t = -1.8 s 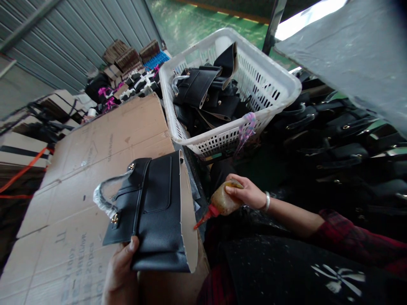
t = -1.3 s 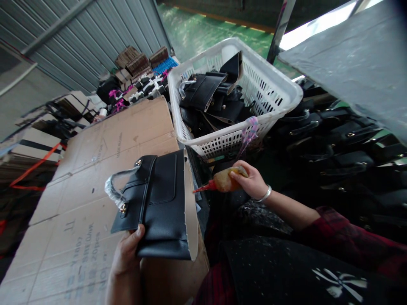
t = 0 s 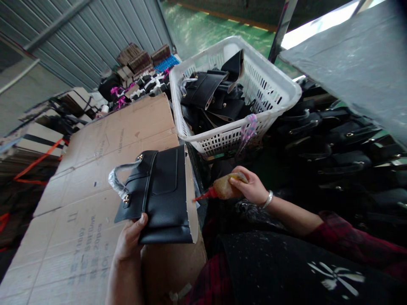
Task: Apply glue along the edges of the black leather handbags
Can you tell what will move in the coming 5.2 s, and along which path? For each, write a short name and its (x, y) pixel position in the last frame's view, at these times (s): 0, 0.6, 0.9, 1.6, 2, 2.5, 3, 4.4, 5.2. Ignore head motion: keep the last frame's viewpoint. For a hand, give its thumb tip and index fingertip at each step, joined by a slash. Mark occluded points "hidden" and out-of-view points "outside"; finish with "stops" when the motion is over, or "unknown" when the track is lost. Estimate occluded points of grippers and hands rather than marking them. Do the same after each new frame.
glue squeeze bottle with red nozzle: (228, 187) (231, 197) (226, 177) (239, 192) (241, 194) (247, 183) (252, 176) (225, 151) (231, 161)
black handbag with wrapped handle: (160, 195) (161, 193) (162, 191) (162, 191) (160, 196) (136, 164) (140, 178) (165, 189) (167, 188)
left hand: (149, 214)/(150, 212) (151, 211)/(149, 213) (152, 211)/(151, 205) (148, 226)/(145, 229) (122, 176)/(117, 173) (63, 165)/(53, 142) (107, 206)/(103, 209) (126, 204)/(121, 213) (129, 202)/(123, 212)
right hand: (228, 180)/(234, 179) (233, 188)/(238, 187) (230, 171)/(235, 171) (240, 183)/(241, 184) (243, 184)/(240, 185) (254, 175)/(252, 176) (258, 168)/(258, 170) (226, 146)/(233, 146) (232, 155)/(237, 155)

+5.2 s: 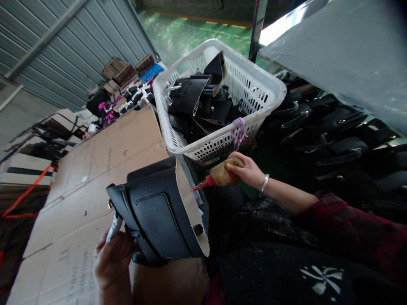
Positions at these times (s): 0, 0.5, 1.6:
glue squeeze bottle with red nozzle: (224, 173) (221, 176) (231, 191)
right hand: (224, 167)/(229, 165) (221, 169)/(226, 169) (230, 185)/(235, 183)

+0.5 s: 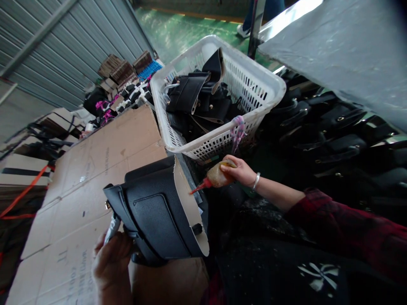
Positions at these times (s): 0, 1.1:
glue squeeze bottle with red nozzle: (220, 175) (230, 190)
right hand: (220, 168)/(225, 167) (229, 184)/(234, 182)

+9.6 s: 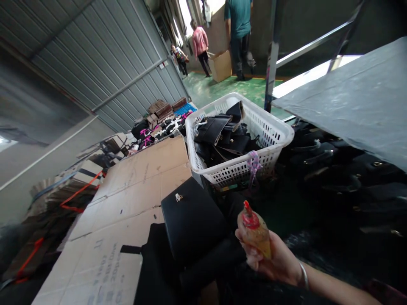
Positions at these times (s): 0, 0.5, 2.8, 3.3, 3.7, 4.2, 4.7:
glue squeeze bottle with red nozzle: (256, 234) (247, 242) (250, 192) (250, 197) (252, 196) (248, 195) (251, 205)
black handbag with open flap and gold clasp: hidden (196, 245) (182, 229) (183, 230) (185, 230) stops
right hand: (245, 226)/(244, 233) (241, 229)/(235, 242) (252, 186)/(259, 190) (251, 191)/(258, 195) (255, 191)/(261, 194) (250, 188)/(255, 190) (252, 196)/(257, 199)

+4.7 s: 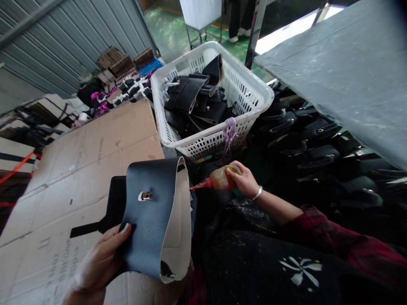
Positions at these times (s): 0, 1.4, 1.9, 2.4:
glue squeeze bottle with red nozzle: (223, 178) (221, 179) (224, 204) (224, 192)
right hand: (225, 169)/(229, 171) (224, 172)/(228, 172) (226, 195)/(231, 195) (224, 184)/(230, 185)

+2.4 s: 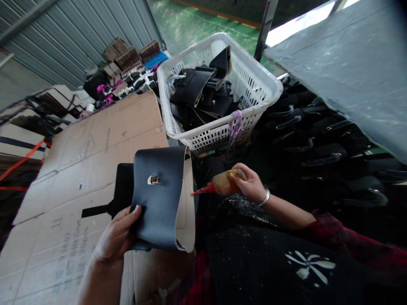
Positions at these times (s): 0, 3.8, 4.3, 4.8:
glue squeeze bottle with red nozzle: (227, 182) (222, 168) (228, 178) (227, 178)
black handbag with open flap and gold clasp: (160, 198) (160, 178) hidden hidden
right hand: (227, 175)/(233, 176) (224, 161)/(228, 162) (229, 171)/(232, 173) (228, 168)/(231, 169)

